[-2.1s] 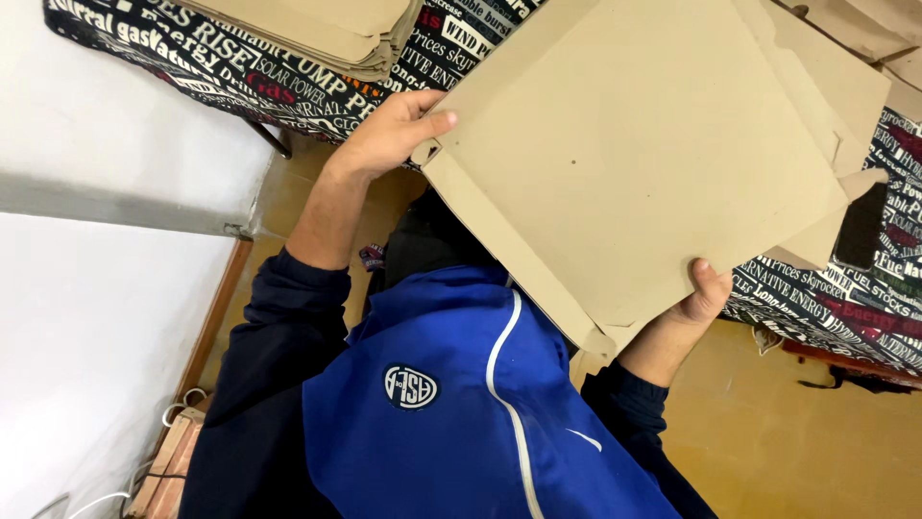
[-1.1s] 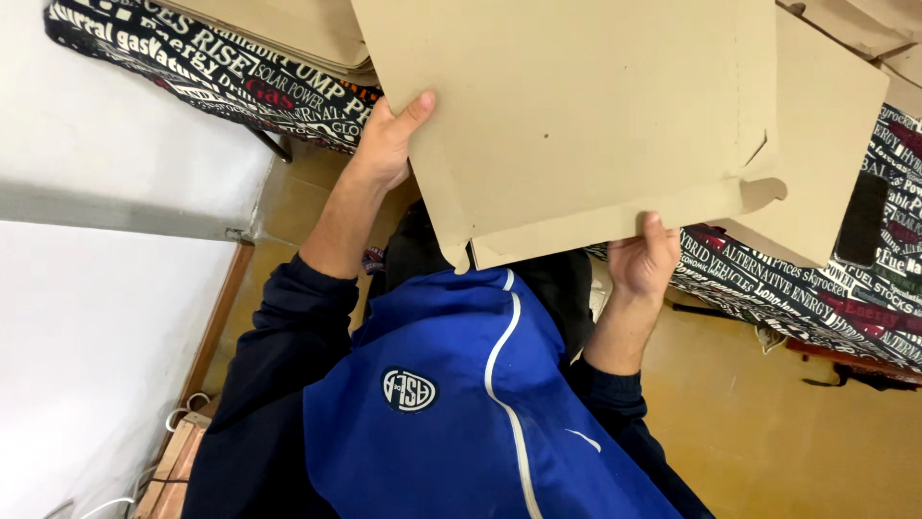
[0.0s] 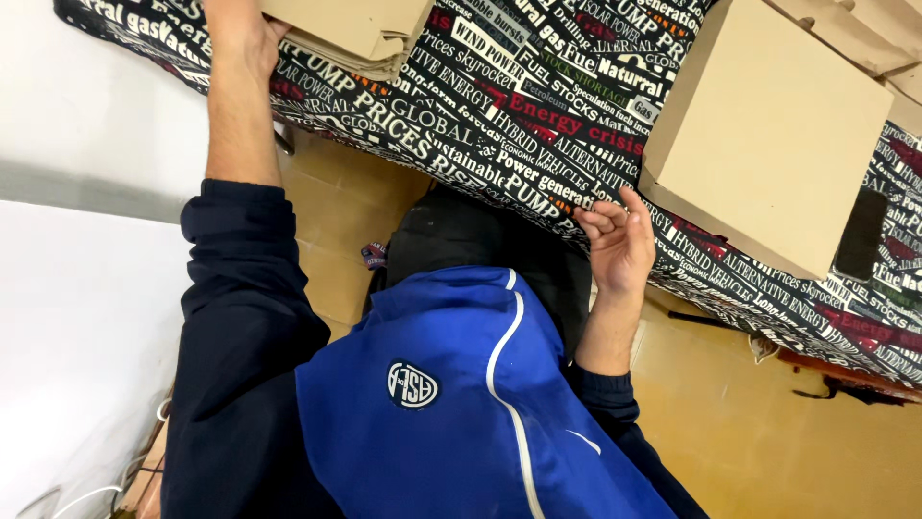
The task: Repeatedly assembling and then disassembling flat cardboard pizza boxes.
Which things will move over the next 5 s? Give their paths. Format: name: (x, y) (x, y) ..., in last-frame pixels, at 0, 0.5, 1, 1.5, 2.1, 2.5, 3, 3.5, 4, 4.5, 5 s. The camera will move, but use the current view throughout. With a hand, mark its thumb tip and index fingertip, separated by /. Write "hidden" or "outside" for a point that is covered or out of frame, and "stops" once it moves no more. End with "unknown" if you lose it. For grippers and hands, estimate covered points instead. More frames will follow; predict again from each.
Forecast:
flattened cardboard pizza box: (346, 17) (329, 10) outside stops
cardboard pizza box lid: (775, 137) (775, 137) (775, 137) (775, 137) (772, 159) (750, 172) (621, 157) (732, 101) (915, 192) (854, 196) (665, 189)
cardboard pizza box base: hidden hidden hidden hidden hidden hidden hidden (595, 160) (572, 157) (525, 74) (558, 79)
left hand: outside outside (411, 58)/(401, 17) (537, 146)/(548, 117) (665, 224)/(666, 163) (644, 240)/(654, 182) (484, 219)/(470, 186) (465, 203)/(452, 172) (439, 176)/(438, 153) (344, 135)/(353, 129) (386, 123)/(395, 116)
right hand: (637, 218)/(627, 188) (635, 217)/(625, 189) (628, 218)/(623, 203) (808, 275)/(843, 276) (729, 280)/(798, 281) (721, 295)/(780, 294) (641, 295)/(682, 291) (677, 307)/(722, 306) (736, 322)/(747, 323) (731, 323)/(723, 320) (636, 284)/(618, 286)

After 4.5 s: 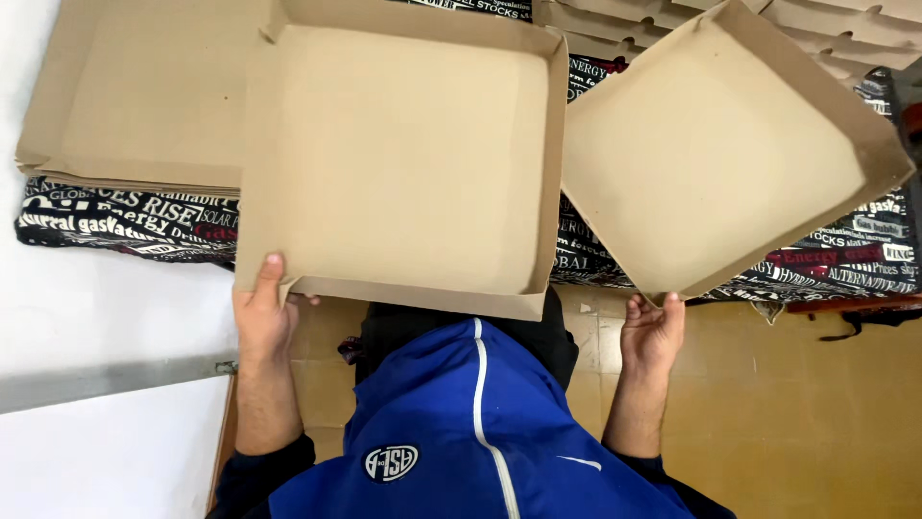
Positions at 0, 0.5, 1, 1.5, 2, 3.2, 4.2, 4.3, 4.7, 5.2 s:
cardboard pizza box lid: (728, 151) (577, 201) (462, 290) (463, 292) (452, 296) (632, 280) (639, 273) (644, 268) (475, 358) hidden
cardboard pizza box base: (406, 156) (426, 151) (490, 178) (482, 187) (478, 191) (531, 221) (527, 221) (531, 220) (510, 227) (523, 194)
left hand: (270, 254)/(278, 246) (295, 233)/(304, 224) (394, 232)/(372, 201) (359, 243)/(350, 220) (358, 263)/(351, 245) (408, 238)/(395, 210) (376, 254)/(385, 223) (364, 249)/(389, 249) (396, 242)/(393, 209) (448, 268)/(462, 259)
right hand: (676, 294)/(669, 294) (580, 290)/(565, 297) (577, 297)/(582, 274) (577, 291)/(589, 270) (575, 290)/(587, 267) (584, 299)/(601, 281) (591, 296)/(609, 276) (594, 296)/(613, 274) (609, 288)/(593, 247) (571, 296)/(575, 270)

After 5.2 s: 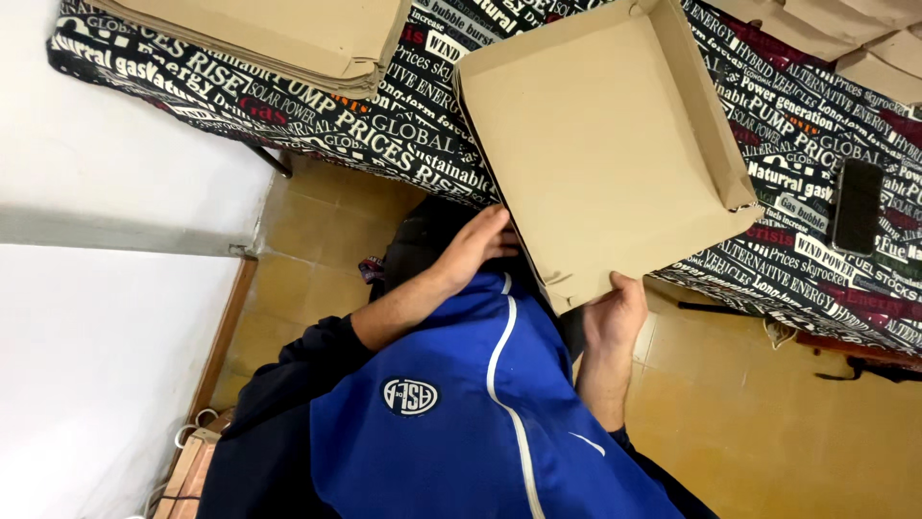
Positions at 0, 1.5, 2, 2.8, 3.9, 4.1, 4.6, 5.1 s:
cardboard pizza box base: (605, 151) (585, 199) (607, 146) (598, 174) (616, 167) (620, 173) (528, 119) (315, 10)
left hand: (503, 212)/(517, 205) (460, 190)/(470, 183) (544, 263)/(538, 229) (450, 165)/(457, 149) (525, 221)/(528, 214) (519, 196)/(526, 194) (446, 137)/(437, 106) outside
right hand: (619, 274)/(630, 248) (678, 296)/(686, 263) (626, 271)/(634, 245) (666, 283)/(667, 255) (664, 279)/(676, 249) (668, 284)/(680, 250) (658, 283)/(639, 246) (631, 273)/(613, 244)

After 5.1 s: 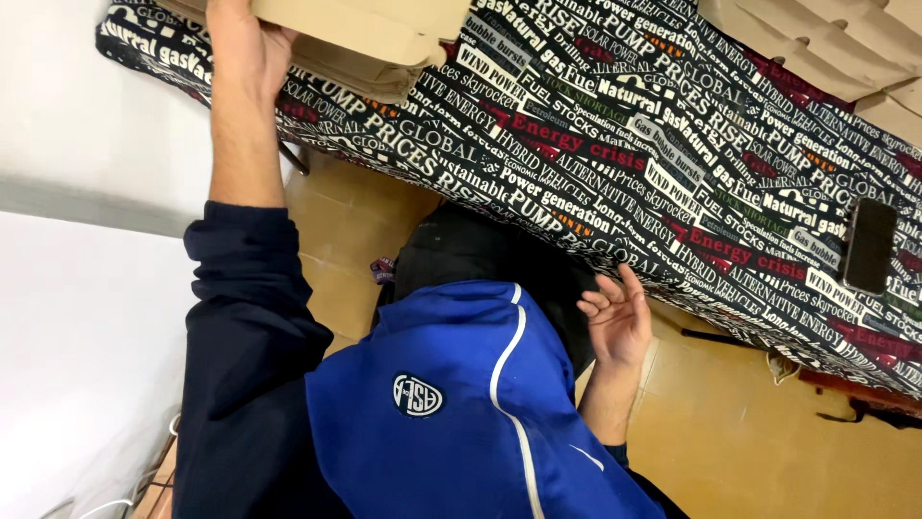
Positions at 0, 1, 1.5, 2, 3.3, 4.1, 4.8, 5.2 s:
cardboard pizza box base: (360, 22) outside stops
pair of stacked pizza boxes: hidden hidden hidden hidden outside outside (703, 82) (688, 89)
left hand: outside (420, 88)/(401, 35) (475, 127)/(480, 95) (531, 167)/(535, 147) outside outside (537, 160)/(536, 113) (556, 151)/(550, 116)
right hand: (639, 295)/(623, 266) (594, 287)/(577, 267) (595, 293)/(581, 270) (760, 244)/(754, 228) outside outside (789, 253)/(794, 224) (725, 242)/(751, 229)

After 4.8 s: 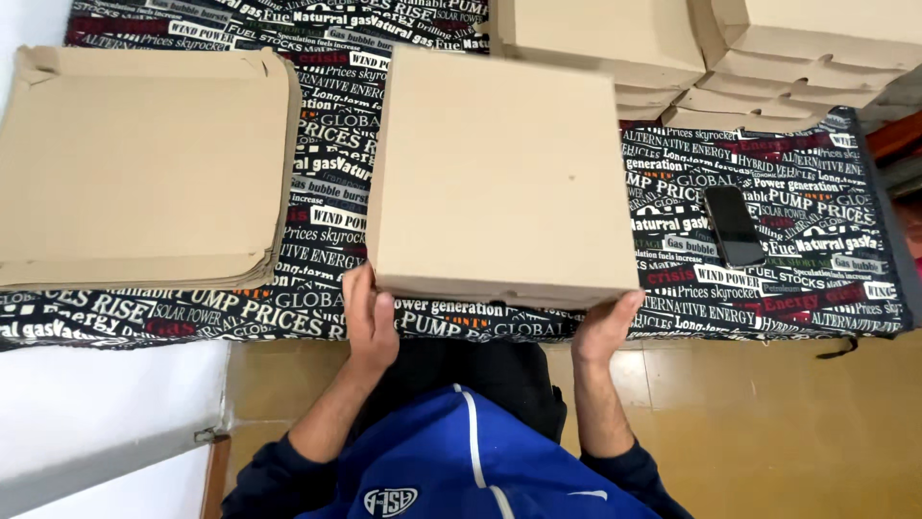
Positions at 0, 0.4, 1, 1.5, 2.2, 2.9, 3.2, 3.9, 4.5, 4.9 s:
pair of stacked pizza boxes: (501, 173) (505, 171) (496, 146) stops
closed cardboard pizza box: (807, 69) (807, 69) (807, 69) (807, 69) (829, 76) (759, 125) (769, 127) (778, 107) (762, 118) (731, 162)
cardboard pizza box lid: (821, 23) (821, 23) (821, 23) (821, 23) outside (810, 28) (814, 31) (821, 30) (800, 32) (764, 73)
left hand: (385, 295)/(369, 256) (409, 271)/(392, 244) (465, 184)/(454, 137) (688, 74)/(690, 26) (789, 36)/outside (697, 35)/(674, 31) (721, 10)/(679, 81) (705, 9)/(690, 31) (710, 8)/(658, 37) (671, 57)/(636, 61)
right hand: (632, 285)/(627, 256) (596, 281)/(614, 260) (765, 201)/(775, 190) outside/(920, 53) outside (901, 135)/(891, 136) (902, 130)/(877, 133) (912, 125)/(883, 125) (879, 127)/(860, 141) (859, 169)/(845, 157)

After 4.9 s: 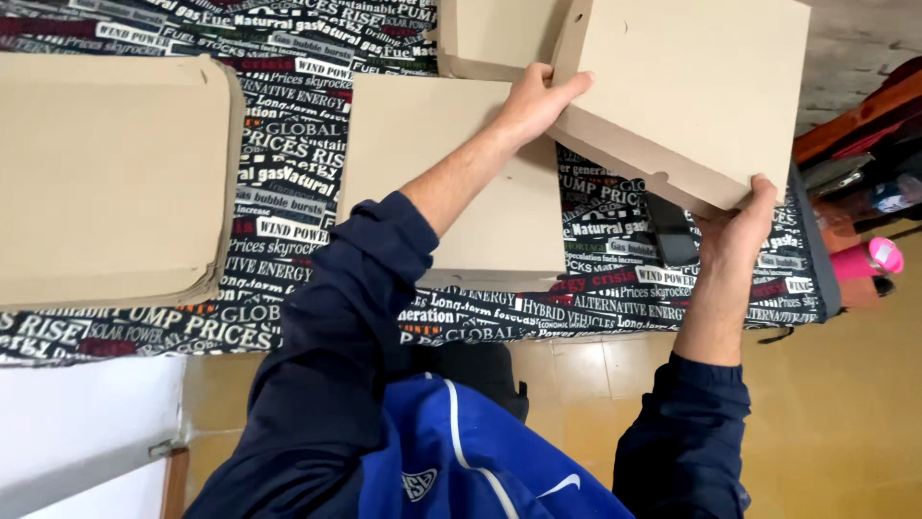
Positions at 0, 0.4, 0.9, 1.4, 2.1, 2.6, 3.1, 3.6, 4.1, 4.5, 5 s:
pair of stacked pizza boxes: (432, 151) (432, 151) (432, 151) (536, 357) (511, 389) stops
closed cardboard pizza box: (634, 180) (503, 308) (440, 309) (536, 356) (573, 249) stops
cardboard pizza box lid: (680, 89) (516, 151) (464, 172) (550, 210) (620, 179) (469, 210) (320, 264) (408, 210) (420, 191) (397, 249) (423, 245)
cardboard pizza box base: hidden hidden hidden hidden hidden hidden hidden (292, 288) (18, 369) (208, 313) (288, 288)
left hand: (589, 77)/(564, 76) (388, 248)/(361, 214) (285, 238)/(301, 225) (411, 283)/(416, 250) (518, 250)/(515, 213) (306, 316)/(330, 284) (168, 373)/(186, 338) (208, 383)/(181, 346) outside (77, 433)/(46, 395) (198, 374)/(179, 352)
right hand: (760, 179)/(752, 167) (632, 264)/(628, 243) (579, 286)/(573, 261) (681, 335)/(663, 305) (697, 307)/(728, 268) (532, 351)/(573, 322) (404, 371)/(419, 340) (461, 326)/(491, 304) (459, 310)/(454, 294) (445, 342)/(433, 330) (455, 339)/(442, 333)

